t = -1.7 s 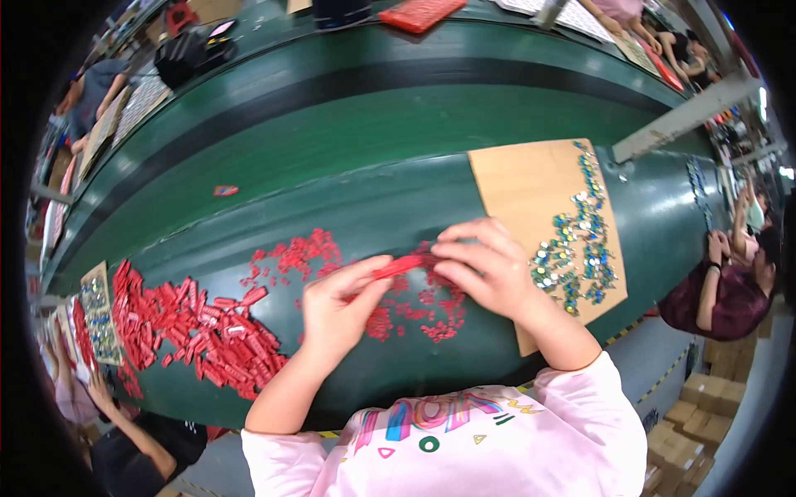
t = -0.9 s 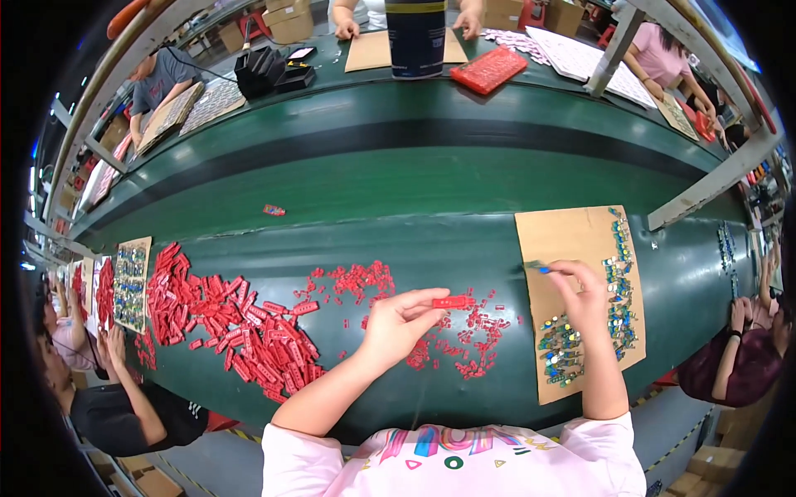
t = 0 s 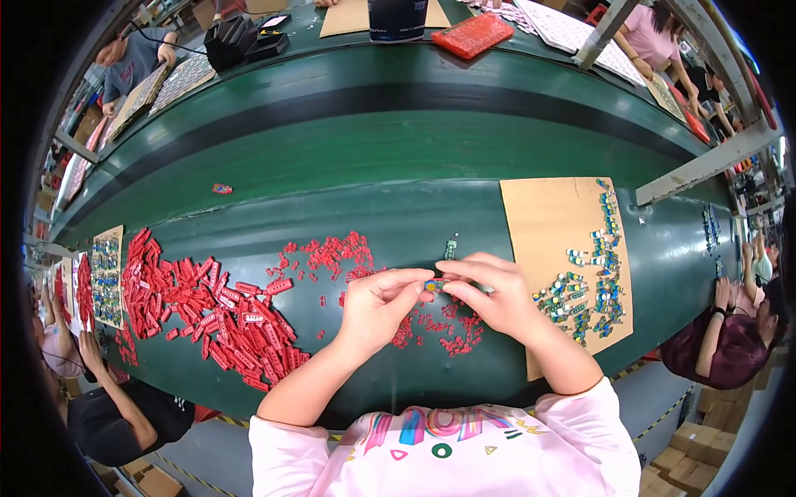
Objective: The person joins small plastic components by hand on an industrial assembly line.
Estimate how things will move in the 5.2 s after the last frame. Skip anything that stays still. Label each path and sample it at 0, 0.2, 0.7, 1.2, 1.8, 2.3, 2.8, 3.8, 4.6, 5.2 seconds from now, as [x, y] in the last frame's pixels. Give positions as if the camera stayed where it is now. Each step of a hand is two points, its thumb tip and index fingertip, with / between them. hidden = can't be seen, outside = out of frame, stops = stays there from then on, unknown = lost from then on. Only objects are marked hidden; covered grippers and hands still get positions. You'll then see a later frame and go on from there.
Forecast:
red plastic casing: [432, 282] [438, 284] [308, 175] [247, 184] stops
small green circuit board: [434, 286] [439, 288] [308, 174] [247, 183] stops
red plastic casing: hidden hidden hidden hidden hidden [405, 279] [444, 285] [444, 273] [442, 275] [440, 283]
small green circuit board: hidden hidden hidden hidden hidden hidden hidden hidden [457, 282] [440, 287]
left hand: [420, 292]/[428, 271] [416, 295]/[428, 279] [294, 176]/[288, 161] [289, 276]/[287, 263] [260, 268]/[267, 258] [384, 280]/[390, 263] [422, 302]/[428, 276] [422, 295]/[426, 270] [424, 294]/[427, 267] [429, 301]/[436, 275]
right hand: [448, 286]/[443, 268] [441, 290]/[435, 269] [480, 241]/[474, 226] [494, 272]/[488, 264] [483, 264]/[477, 246] [481, 273]/[475, 266] [459, 290]/[460, 283] [538, 253]/[539, 241] [478, 291]/[472, 276] [462, 293]/[455, 278]

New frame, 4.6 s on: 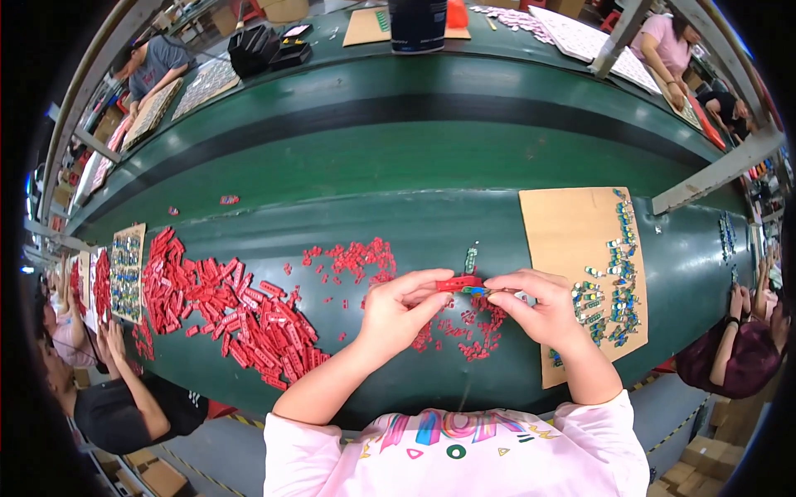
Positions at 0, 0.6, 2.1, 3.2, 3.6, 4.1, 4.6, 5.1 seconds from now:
red plastic casing: [459, 283] [455, 291] [338, 180] [275, 187] stops
small green circuit board: [474, 291] [456, 294] [337, 178] [275, 186] stops
left hand: [442, 302]/[446, 276] [446, 308]/[454, 284] [318, 193]/[313, 176] [273, 328]/[256, 311] [316, 371]/[272, 344] [337, 317]/[307, 284] [290, 247]/[290, 244] [354, 270]/[353, 268]
right hand: [494, 300]/[488, 286] [478, 302]/[472, 287] [472, 288]/[473, 271] [474, 293]/[466, 285] [512, 271]/[507, 265] [519, 292]/[514, 284] [516, 309]/[508, 298] [500, 312]/[498, 306]

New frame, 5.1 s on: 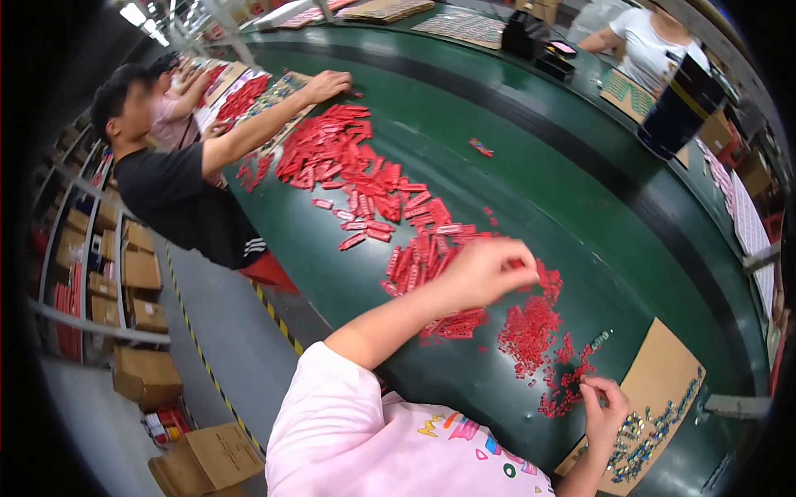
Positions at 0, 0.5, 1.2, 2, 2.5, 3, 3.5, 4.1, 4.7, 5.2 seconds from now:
red plastic casing: [516, 263] [522, 337] [536, 349] [546, 366] [513, 304] [508, 363] [489, 400] [494, 406] [492, 366] [499, 355]
small green circuit board: hidden hidden hidden hidden [649, 411] [522, 405] [489, 414] [493, 410] [483, 369] [496, 357]
left hand: [523, 277]/[521, 274] [545, 354]/[558, 346] [562, 365]/[575, 350] [569, 372]/[588, 361] [523, 325]/[537, 304] [504, 375]/[522, 357] [482, 414]/[503, 397] [477, 414]/[499, 400] [464, 358]/[483, 359] [502, 350]/[517, 333]
right hand: [581, 387]/[585, 381] [573, 369]/[578, 366] [583, 376]/[589, 371] [586, 380]/[592, 376] [644, 414]/[652, 408] [546, 414]/[553, 400] [507, 437]/[518, 424] [499, 425]/[507, 412] [490, 375]/[494, 357] [525, 356]/[529, 344]

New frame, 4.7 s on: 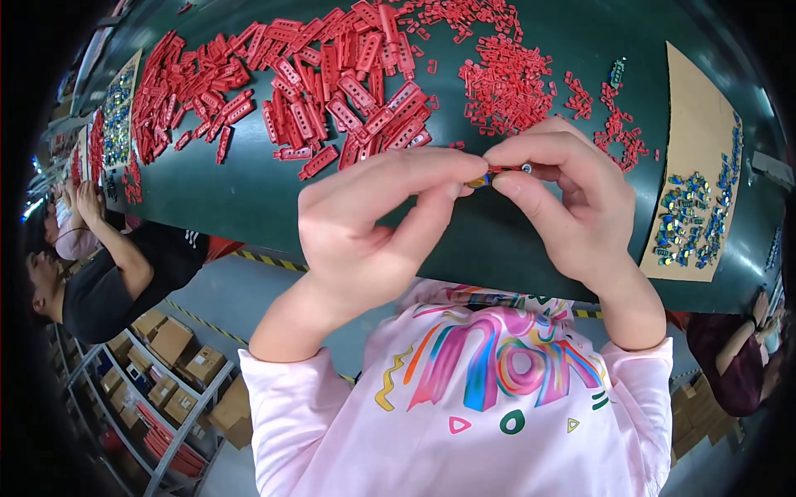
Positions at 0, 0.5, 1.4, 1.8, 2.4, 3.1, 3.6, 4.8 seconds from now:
red plastic casing: [498, 170] [497, 152] outside outside stops
small green circuit board: [488, 179] [495, 156] outside outside stops
red plastic casing: hidden hidden hidden hidden [390, 7] [531, 66] [601, 88] [582, 111]
left hand: [439, 183]/[470, 167] [497, 137]/[505, 100] outside [426, 10]/outside [416, 34]/[400, 23] [540, 101]/[554, 78] [572, 108]/[581, 77] [560, 116]/[572, 86]
right hand: [499, 189]/[489, 156] [540, 133]/[536, 111] [625, 107]/[624, 87] [624, 100]/[622, 92] [621, 98]/[622, 91] [629, 105]/[631, 95] [616, 108]/[624, 98] [684, 187]/[689, 168]

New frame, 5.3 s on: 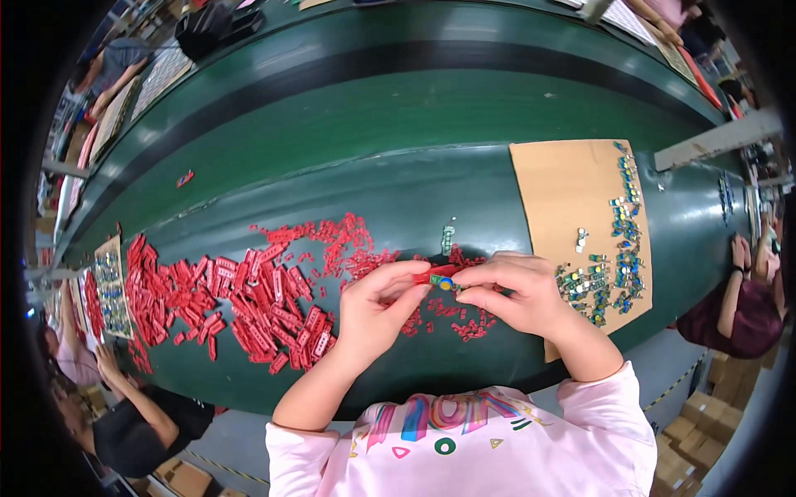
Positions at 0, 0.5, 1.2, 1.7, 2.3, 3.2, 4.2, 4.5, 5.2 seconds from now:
red plastic casing: [435, 273] [414, 273] [407, 258] [376, 204] [406, 230] [248, 162] stops
small green circuit board: [444, 283] [416, 278] [408, 260] [369, 200] [405, 230] [248, 162] stops
red plastic casing: hidden hidden hidden hidden hidden [289, 233] [410, 272] [415, 266] [430, 263]
left hand: [418, 289]/[421, 262] [420, 292]/[426, 268] [416, 271]/[419, 244] [373, 208]/[379, 189] [404, 234]/[409, 222] [286, 237]/[288, 226] [406, 286]/[405, 263] [406, 282]/[408, 260] [410, 280]/[408, 257]
right hand: [465, 292]/[457, 273] [450, 281]/[442, 269] [438, 269]/[429, 255] [445, 257]/[436, 220] [431, 259]/[423, 228] [427, 257]/[421, 251] [431, 270]/[432, 265] [436, 265]/[436, 257] [483, 258]/[483, 248]

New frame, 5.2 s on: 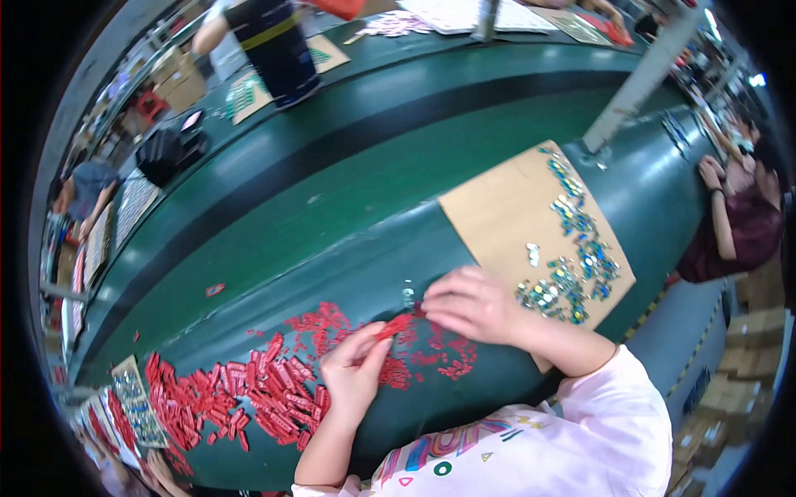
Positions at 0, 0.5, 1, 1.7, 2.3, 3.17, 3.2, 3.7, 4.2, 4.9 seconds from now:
red plastic casing: [398, 326] [409, 328] [391, 323] [402, 323] [394, 316] [359, 319] [358, 320] [385, 332] [408, 336] [409, 345]
small green circuit board: hidden [529, 255] [390, 323] [395, 328] [387, 319] [438, 260] stops
left hand: [386, 345]/[378, 326] [397, 346]/[389, 324] [388, 337]/[380, 314] [396, 338]/[395, 319] [387, 327]/[390, 309] [355, 336]/[350, 314] [355, 338]/[349, 315] [379, 349]/[374, 327] [401, 352]/[396, 330] [408, 360]/[399, 337]
right hand: [439, 308]/[435, 300] [534, 255]/[528, 245] [424, 324]/[411, 313] [424, 318]/[408, 313] [411, 315]/[399, 306] [459, 252]/[450, 242] [456, 257]/[447, 246] [436, 314]/[429, 311] [444, 324]/[429, 316] [424, 351]/[417, 344]

